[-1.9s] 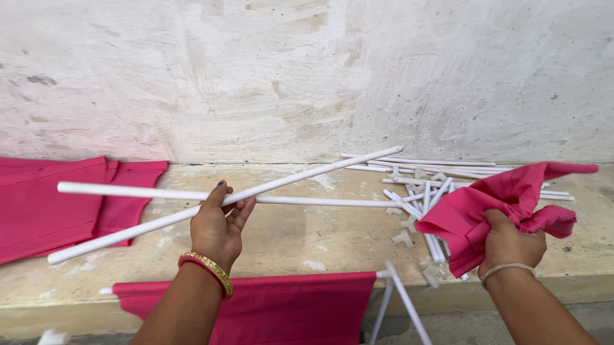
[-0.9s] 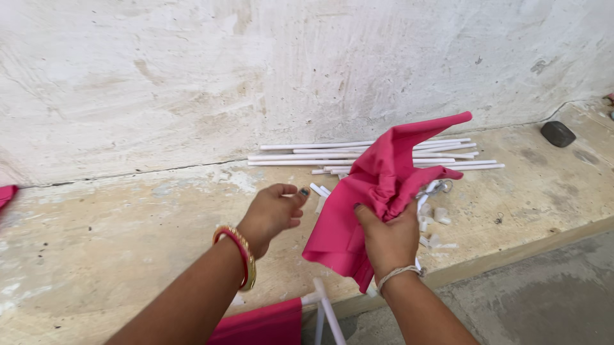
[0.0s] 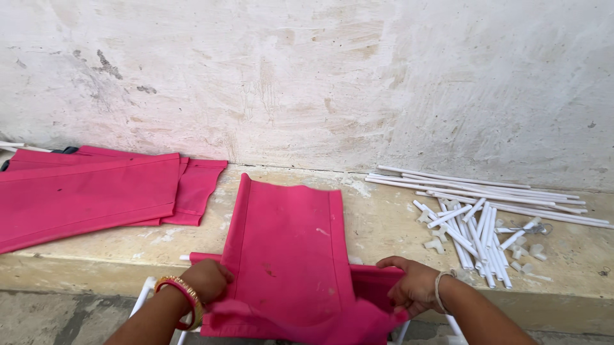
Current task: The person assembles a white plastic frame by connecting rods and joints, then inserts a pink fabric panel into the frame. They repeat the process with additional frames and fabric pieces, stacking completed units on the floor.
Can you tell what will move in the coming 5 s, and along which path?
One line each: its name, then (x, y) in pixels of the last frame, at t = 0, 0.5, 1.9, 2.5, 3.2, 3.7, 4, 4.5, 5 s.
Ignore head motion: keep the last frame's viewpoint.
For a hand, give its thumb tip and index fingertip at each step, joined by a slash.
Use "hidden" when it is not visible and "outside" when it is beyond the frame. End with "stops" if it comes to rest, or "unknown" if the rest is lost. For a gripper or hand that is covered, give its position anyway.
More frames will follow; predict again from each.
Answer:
loose pink fabric panel: (288, 264) (252, 224) (116, 196) stops
white rack frame with pink fabric shelf: (365, 286) (365, 286) (365, 286) (303, 306) (231, 303) (214, 311) (215, 305) (223, 291) (158, 265)
white rod side frame with corner joints: (432, 328) (432, 328) (432, 328) (435, 340) (428, 320) (428, 327) (425, 331) (434, 321) (417, 311)
left hand: (224, 275)/(239, 258) (218, 214)/(216, 184) (302, 256)/(296, 241) (357, 284)/(351, 275) (345, 251)/(326, 258) (277, 244)/(267, 240) (289, 241)/(285, 231) (305, 217)/(304, 203) (303, 195)/(318, 175)
right hand: (396, 303)/(379, 272) (342, 255)/(335, 236) (433, 293)/(431, 272) (428, 305)/(425, 279) (406, 224)/(420, 242) (418, 249)/(419, 266) (439, 226)/(419, 277) (436, 294)/(415, 292) (413, 291)/(403, 290)

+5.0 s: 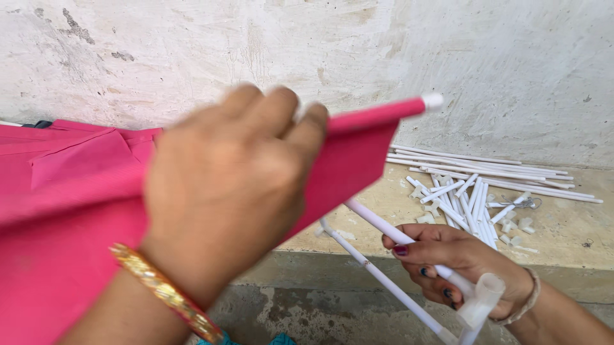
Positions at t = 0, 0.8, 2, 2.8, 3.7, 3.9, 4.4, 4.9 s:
white rack frame with pink fabric shelf: (134, 211) (170, 303) outside (153, 213) (337, 176) (341, 185) (305, 181) (302, 174)
white rod side frame with corner joints: (408, 273) (347, 254) (291, 228) (385, 192) (477, 182) (483, 184) (488, 160) (469, 137)
left hand: (293, 139)/(310, 118) outside outside outside (86, 133)/(97, 119) (140, 143)/(114, 119) (398, 173)/(367, 178) (396, 163)/(355, 170)
right hand: (404, 253)/(394, 253) (345, 224)/(326, 226) (312, 219)/(299, 218) (420, 231)/(415, 210) (537, 161)/(512, 164) (530, 158)/(504, 168) (532, 157)/(517, 158) (509, 140)/(494, 151)

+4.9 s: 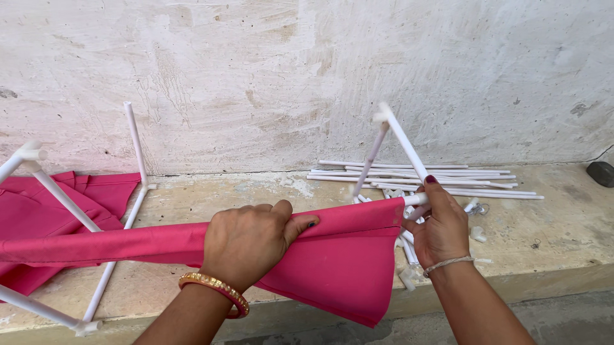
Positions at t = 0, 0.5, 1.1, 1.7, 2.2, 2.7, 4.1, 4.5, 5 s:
white rack frame with pink fabric shelf: (211, 247) (186, 242) (208, 233) (202, 235) (198, 274) stops
white rod side frame with corner joints: (393, 177) (426, 197) (486, 152) (495, 150) (375, 136) (301, 226) (303, 276) (266, 316) (291, 324)
left hand: (315, 221)/(277, 230) (297, 213)/(259, 221) (270, 215)/(289, 183) (253, 231)/(296, 199) (226, 210)/(206, 181) (201, 228)/(204, 216) (212, 232)/(189, 193) (313, 257)/(296, 260) (320, 266)/(291, 307)
right hand: (432, 177)/(420, 188) (479, 176)/(463, 179) (592, 167)/(559, 195) outside/(582, 198) (529, 166)/(506, 183) (417, 204)/(400, 215) (399, 196)/(385, 208) (359, 228)/(342, 233) (359, 252)/(342, 248)

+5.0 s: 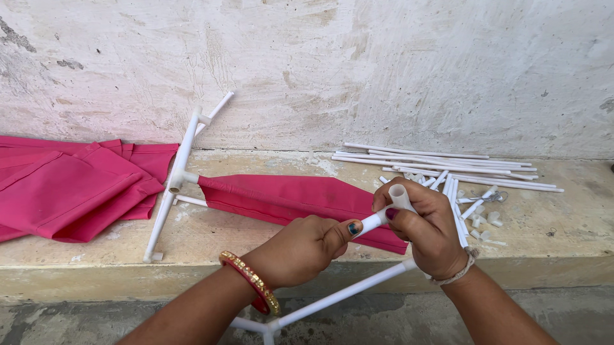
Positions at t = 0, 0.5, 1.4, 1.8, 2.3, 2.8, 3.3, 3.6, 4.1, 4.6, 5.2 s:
white rod side frame with corner joints: (331, 273) (287, 286) (312, 276) (284, 275) (307, 265) (303, 268) (325, 247) (328, 248) (334, 262) (324, 261) (318, 263)
left hand: (359, 225)/(330, 261) (330, 228)/(330, 215) (352, 226)/(351, 225) (365, 211)/(344, 215) (338, 220)/(322, 227) (327, 203)/(319, 213) (295, 218)/(297, 165) (297, 221)/(301, 205) (283, 230)/(283, 220) (271, 215)/(272, 204) (352, 207)/(349, 192)
right hand: (395, 215)/(378, 211) (383, 198)/(373, 206) (374, 192)/(380, 208) (362, 179)/(361, 195) (393, 165)/(359, 188) (343, 198)/(331, 191) (329, 227)/(320, 217) (341, 230)/(333, 206) (393, 193)/(384, 218) (406, 189)/(375, 213) (375, 174)/(374, 210)

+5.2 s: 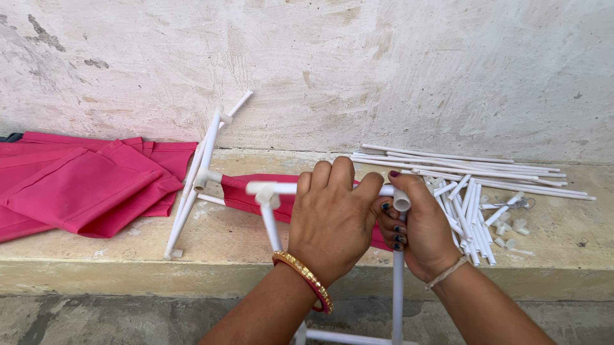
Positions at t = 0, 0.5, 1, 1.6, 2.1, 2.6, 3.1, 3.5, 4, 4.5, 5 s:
white rod side frame with corner joints: (336, 264) (369, 268) (360, 281) (333, 288) (406, 291) (418, 285) (405, 280) (401, 279) (338, 273) (291, 156) (293, 209)
short white rod with connector: hidden hidden hidden hidden (237, 219) (219, 225) (259, 225) stops
left hand: (372, 207)/(368, 191) (404, 210)/(394, 206) (407, 216)/(380, 259) (369, 220)/(341, 282) (268, 209)/(258, 209) (209, 225)/(207, 226) (226, 228)/(230, 215) (250, 222)/(244, 222) (278, 306)/(260, 307) (280, 253)/(273, 243) (354, 252)/(346, 245)
right hand: (397, 173)/(394, 211) (423, 178)/(409, 197) (406, 198)/(407, 232) (379, 218)/(375, 249) (432, 159)/(429, 196) (430, 178)/(425, 207) (419, 179)/(418, 208) (406, 174)/(405, 203) (421, 143)/(402, 181) (465, 140)/(424, 140) (369, 194)/(366, 222)

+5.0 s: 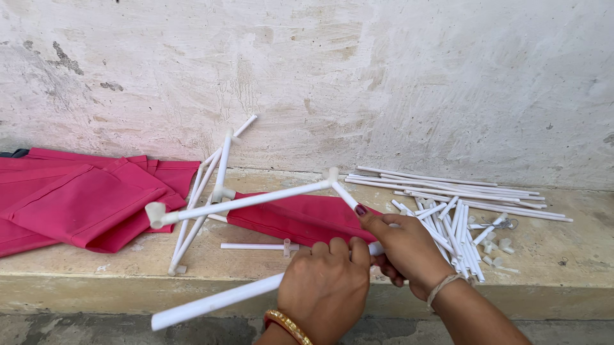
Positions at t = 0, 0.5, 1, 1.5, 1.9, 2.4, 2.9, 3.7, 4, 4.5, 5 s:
white rod side frame with corner joints: (297, 225) (275, 194) (463, 117) (347, 163) (341, 158) (336, 160) (270, 212) (354, 278) (334, 276) (431, 237) (370, 278)
plain white rod: hidden hidden (171, 248) (294, 257) (270, 234) (271, 245) stops
white rod with connector: hidden hidden hidden hidden hidden hidden hidden hidden hidden (218, 285) (267, 254)
left hand: (354, 265)/(346, 259) (353, 255)/(351, 288) (238, 237)/(247, 224) (312, 283)/(318, 277) (282, 245)/(290, 229) (270, 248)/(275, 246) (248, 200)/(244, 200) (350, 265)/(345, 291) (358, 269)/(344, 276) (286, 253)/(290, 278) (243, 191)/(249, 199)
right hand: (366, 213)/(363, 239) (371, 219)/(368, 202) (512, 180)/(492, 187) (423, 201)/(409, 210) (419, 198)/(406, 207) (405, 200)/(393, 209) (342, 250)/(340, 241) (358, 247)/(364, 258) (375, 239)/(377, 251) (422, 204)/(424, 220) (360, 243)/(352, 236)

